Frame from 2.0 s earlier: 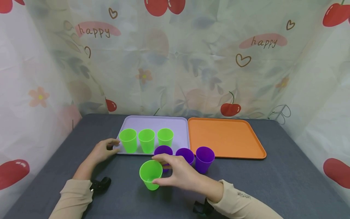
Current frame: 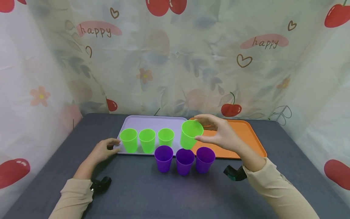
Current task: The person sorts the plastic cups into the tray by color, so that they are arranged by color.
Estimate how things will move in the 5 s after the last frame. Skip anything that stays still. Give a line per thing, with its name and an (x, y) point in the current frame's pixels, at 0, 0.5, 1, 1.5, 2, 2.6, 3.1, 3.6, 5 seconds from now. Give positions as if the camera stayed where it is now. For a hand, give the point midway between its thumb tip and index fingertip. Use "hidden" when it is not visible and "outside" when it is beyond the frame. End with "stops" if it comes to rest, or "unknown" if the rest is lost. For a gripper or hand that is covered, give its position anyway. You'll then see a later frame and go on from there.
green plastic cup: (191, 134) (194, 130) (191, 132) (188, 136) (184, 139) stops
right hand: (194, 128) (197, 124) (193, 126) (190, 129) (186, 133) (185, 134) (202, 126) (231, 132) (254, 151)

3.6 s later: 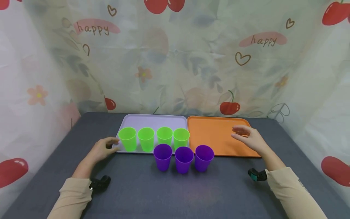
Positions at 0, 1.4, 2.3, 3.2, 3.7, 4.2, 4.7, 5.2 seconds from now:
purple plastic cup: (162, 157) (162, 157) (163, 156) (160, 149) (163, 139) (180, 130) (194, 129) (198, 133)
left hand: (122, 144) (131, 132) (166, 149) (163, 144) (166, 136) (182, 130) (194, 129) (198, 131)
right hand: (230, 130) (253, 149) stops

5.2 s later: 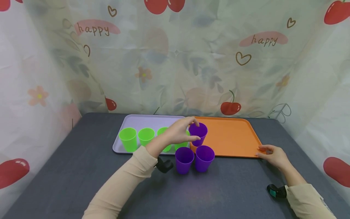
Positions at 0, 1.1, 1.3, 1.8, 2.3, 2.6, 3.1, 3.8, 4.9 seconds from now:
purple plastic cup: (184, 161) (184, 161) (184, 161) (184, 161) (184, 161) (184, 161) (184, 161) (184, 160) (184, 151)
left hand: (198, 132) (202, 135) (202, 134) (199, 130) (192, 143) (188, 149) (186, 154) (185, 155) (185, 146)

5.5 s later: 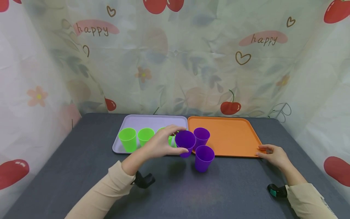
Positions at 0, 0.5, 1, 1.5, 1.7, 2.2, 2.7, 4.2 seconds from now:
purple plastic cup: (185, 143) (190, 134) (201, 128) (213, 128) (218, 129) (222, 133) (220, 136) (218, 139)
left hand: (187, 140) (191, 131) (202, 126) (213, 126) (217, 127) (221, 129) (220, 132) (212, 128)

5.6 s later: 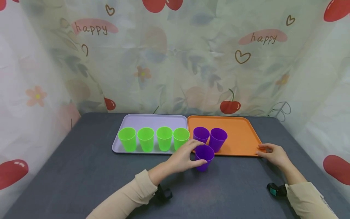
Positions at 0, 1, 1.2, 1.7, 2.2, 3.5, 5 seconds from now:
purple plastic cup: (204, 158) (205, 157) (206, 157) (209, 156) (213, 154) (234, 148) (238, 138)
left hand: (204, 152) (204, 152) (205, 152) (208, 151) (212, 150) (232, 146) (238, 136)

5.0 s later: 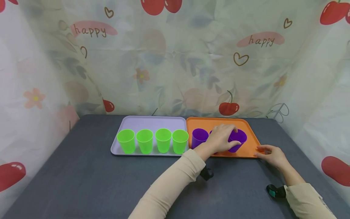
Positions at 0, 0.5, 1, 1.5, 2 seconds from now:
left hand: (236, 137) (236, 138) (235, 137) (233, 136) (215, 152)

